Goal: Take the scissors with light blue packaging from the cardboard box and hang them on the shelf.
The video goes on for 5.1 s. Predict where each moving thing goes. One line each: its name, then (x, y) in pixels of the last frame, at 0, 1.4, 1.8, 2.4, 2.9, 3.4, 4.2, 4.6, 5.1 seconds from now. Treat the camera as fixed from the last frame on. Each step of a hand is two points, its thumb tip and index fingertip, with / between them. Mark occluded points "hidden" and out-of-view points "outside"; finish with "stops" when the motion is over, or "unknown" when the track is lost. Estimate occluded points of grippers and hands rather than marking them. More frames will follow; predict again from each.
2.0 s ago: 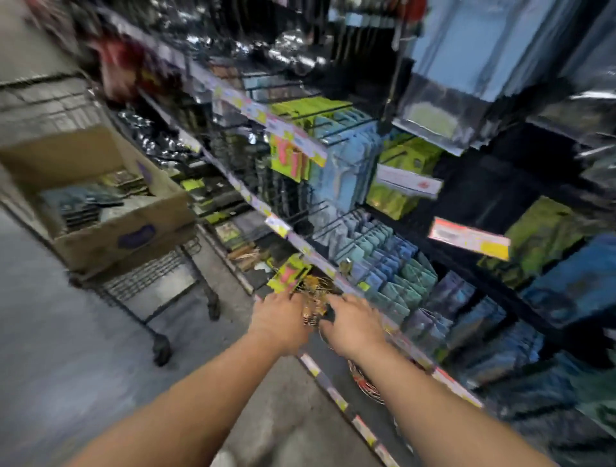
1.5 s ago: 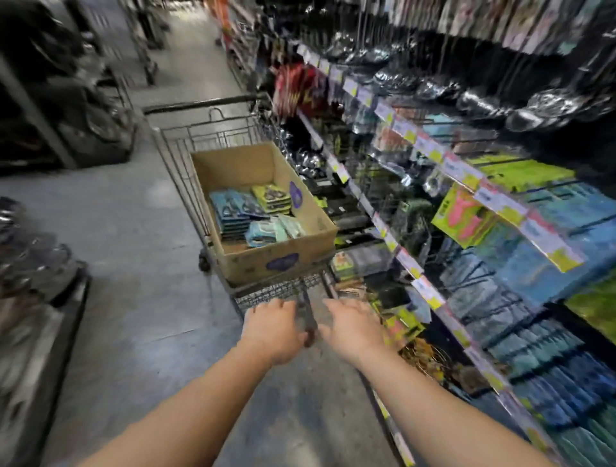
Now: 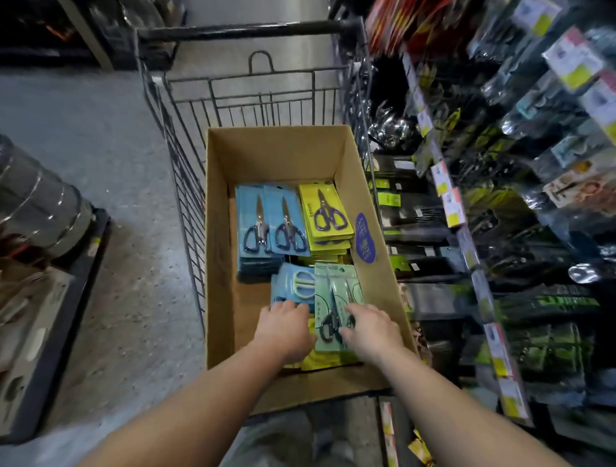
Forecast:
scissors in mint green packaging: (334, 306) (309, 305) (312, 311) (308, 310) (315, 312) (344, 278) (416, 317) outside outside
scissors in mint green packaging: hidden (343, 304) (344, 311) (336, 308) (340, 308) (383, 286) (465, 363) outside hidden
left hand: (319, 332)/(306, 311) (304, 319)/(303, 316) (311, 320)/(304, 314) (307, 323)/(304, 316) (314, 325)/(311, 323) (353, 301)/(334, 291) (411, 339)/(401, 321) outside outside
right hand: (339, 325)/(345, 304) (343, 331)/(357, 308) (332, 322)/(357, 314) (328, 317)/(343, 309) (331, 312)/(332, 314) (395, 293)/(390, 281) (487, 371)/(475, 373) outside unknown

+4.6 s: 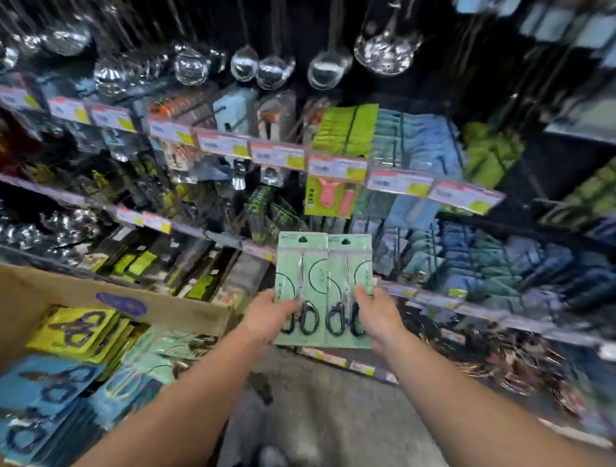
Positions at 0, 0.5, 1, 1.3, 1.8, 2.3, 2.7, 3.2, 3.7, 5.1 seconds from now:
scissors in mint green packaging: (301, 289) (537, 359) outside outside outside outside outside outside outside outside
scissors in mint green packaging: (349, 291) outside outside outside outside outside outside outside outside hidden
left hand: (302, 304)/(297, 301) (555, 384)/(534, 371) outside outside outside outside outside outside outside outside
right hand: (358, 284)/(369, 287) outside outside outside outside outside outside outside outside outside

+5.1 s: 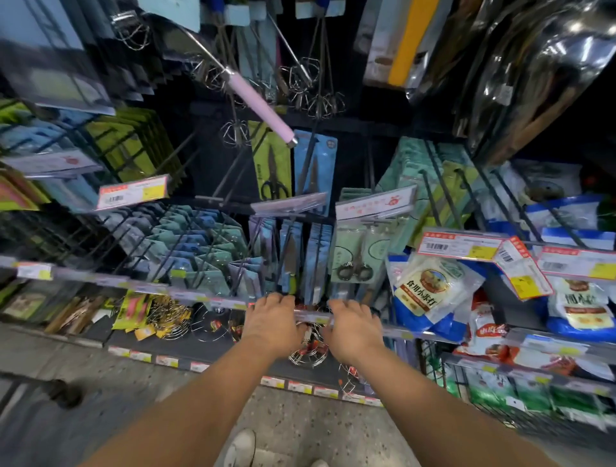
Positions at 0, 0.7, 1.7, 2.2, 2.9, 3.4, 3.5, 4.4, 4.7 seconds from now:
left hand: (305, 320)/(291, 294) (8, 382)/outside outside outside outside outside outside outside outside
right hand: (323, 325)/(329, 299) (15, 373)/(30, 355) outside outside outside outside outside outside outside

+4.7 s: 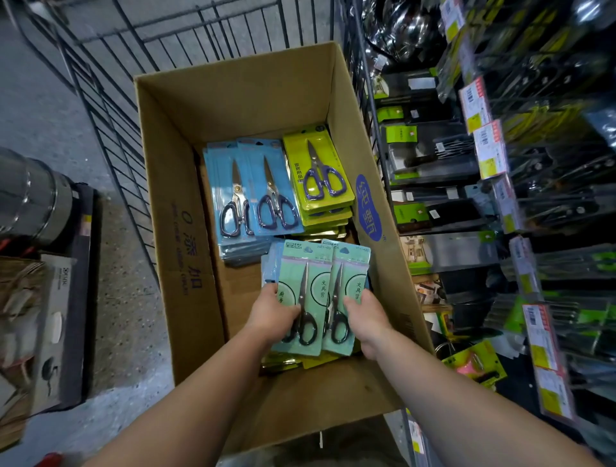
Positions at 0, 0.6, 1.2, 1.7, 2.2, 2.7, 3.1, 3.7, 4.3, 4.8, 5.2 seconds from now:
scissors in mint green packaging: (303, 297) (325, 262) (400, 320) outside outside outside outside outside hidden hidden hidden
scissors in mint green packaging: (346, 298) (380, 258) (474, 355) outside outside hidden hidden hidden hidden hidden hidden
left hand: (298, 305)/(287, 289) (315, 277)/(301, 251) (402, 340)/(381, 309) outside outside outside unknown
right hand: (345, 295)/(350, 289) (368, 265)/(396, 240) (448, 359)/(471, 342) outside unknown

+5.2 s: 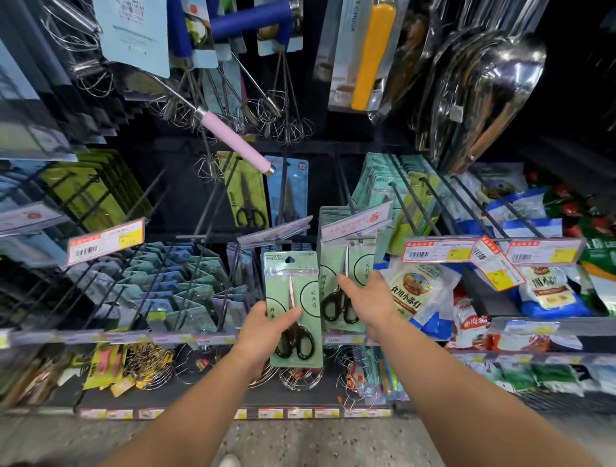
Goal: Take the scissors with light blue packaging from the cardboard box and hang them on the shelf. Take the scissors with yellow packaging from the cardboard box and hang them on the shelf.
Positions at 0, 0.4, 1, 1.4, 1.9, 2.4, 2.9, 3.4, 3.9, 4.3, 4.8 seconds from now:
scissors in mint green packaging: (293, 309) (304, 313) (347, 294) (345, 287) (347, 267) (347, 267) hidden hidden hidden hidden hidden
scissors in mint green packaging: (346, 279) (350, 267) hidden hidden hidden hidden hidden hidden hidden hidden hidden
left hand: (304, 306)/(289, 304) (310, 315)/(299, 312) (348, 293)/(334, 295) (346, 293)/(326, 282) (299, 342)/(279, 316) (106, 428)/(93, 419) outside outside outside outside outside
right hand: (339, 271)/(369, 268) (354, 293)/(365, 295) (358, 302)/(364, 313) (359, 290)/(359, 297) (318, 338)/(324, 308) (125, 409)/(132, 388) outside outside outside outside outside

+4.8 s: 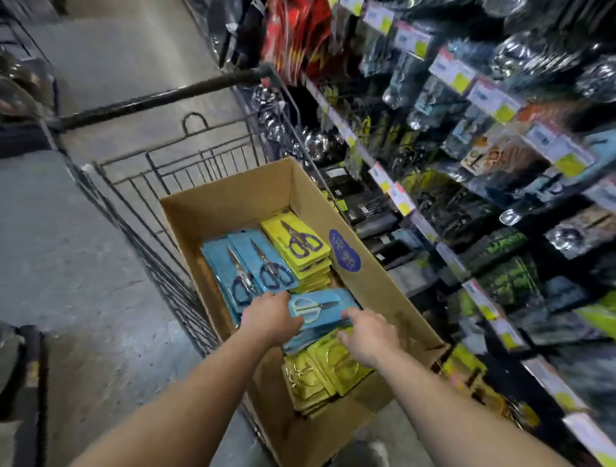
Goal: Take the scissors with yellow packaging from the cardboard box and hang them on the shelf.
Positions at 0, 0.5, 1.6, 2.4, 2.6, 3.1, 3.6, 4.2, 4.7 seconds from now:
white-handled scissors in light blue packaging: (319, 307) (319, 307) (334, 341) (330, 340) (327, 335) (326, 326) (398, 396) outside outside
white-handled scissors in light blue packaging: hidden hidden (317, 304) (302, 334) (301, 325) (299, 313) (352, 368) outside outside
left hand: (301, 316)/(286, 301) (306, 325)/(298, 307) (309, 307)/(305, 295) (306, 348)/(292, 328) (299, 339)/(291, 334) (298, 351)/(305, 332) (361, 380)/(352, 374) outside outside
right hand: (336, 329)/(339, 312) (335, 338)/(339, 324) (336, 345)/(334, 344) (335, 343)/(330, 338) (335, 340)/(328, 333) (329, 334)/(327, 323) (397, 408)/(395, 396) outside outside

